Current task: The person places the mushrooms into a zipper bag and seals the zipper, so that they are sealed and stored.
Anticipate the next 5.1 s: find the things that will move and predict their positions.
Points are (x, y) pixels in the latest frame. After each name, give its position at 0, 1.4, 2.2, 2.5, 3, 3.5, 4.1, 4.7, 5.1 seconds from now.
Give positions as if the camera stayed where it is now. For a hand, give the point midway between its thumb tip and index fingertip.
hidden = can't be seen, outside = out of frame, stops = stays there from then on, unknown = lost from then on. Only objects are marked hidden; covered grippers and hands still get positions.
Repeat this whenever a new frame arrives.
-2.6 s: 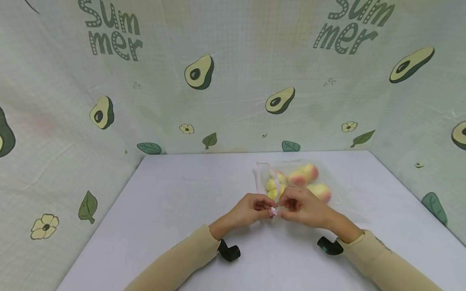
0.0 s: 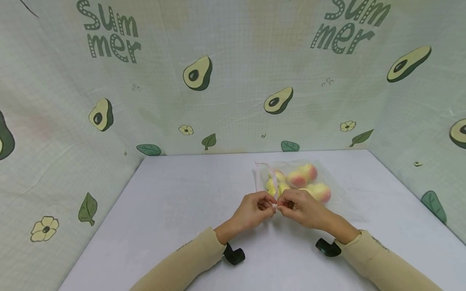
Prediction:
left hand: (277, 210) (276, 207) (275, 205) (274, 205) (273, 204) (271, 200) (270, 192) (269, 190) (267, 188)

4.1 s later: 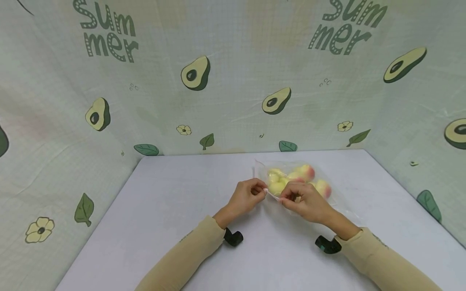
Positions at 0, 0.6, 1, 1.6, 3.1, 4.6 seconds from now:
left hand: (269, 192) (267, 190) (265, 188) (264, 185) (260, 177) (256, 172)

